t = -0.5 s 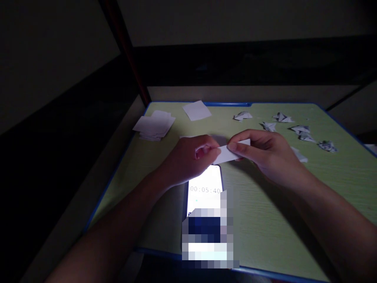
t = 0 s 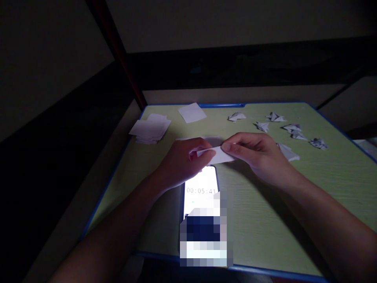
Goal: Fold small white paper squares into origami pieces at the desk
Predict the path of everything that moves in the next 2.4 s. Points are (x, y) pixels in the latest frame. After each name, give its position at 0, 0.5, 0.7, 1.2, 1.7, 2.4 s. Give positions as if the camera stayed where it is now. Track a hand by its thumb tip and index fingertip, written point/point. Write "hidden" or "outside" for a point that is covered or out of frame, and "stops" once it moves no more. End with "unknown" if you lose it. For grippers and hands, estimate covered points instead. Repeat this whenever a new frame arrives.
folded white paper square: (217, 155) (216, 155) (217, 155) (217, 152) (215, 144) (219, 142)
left hand: (211, 154)/(211, 159) (213, 157)/(211, 163) (214, 157)/(211, 165) (212, 150)/(210, 162) (209, 144)/(207, 153) (209, 145)/(205, 157)
right hand: (220, 146)/(224, 155) (214, 156)/(217, 155) (215, 156)/(218, 156) (217, 151)/(217, 155) (217, 150)/(220, 156) (221, 146)/(224, 155)

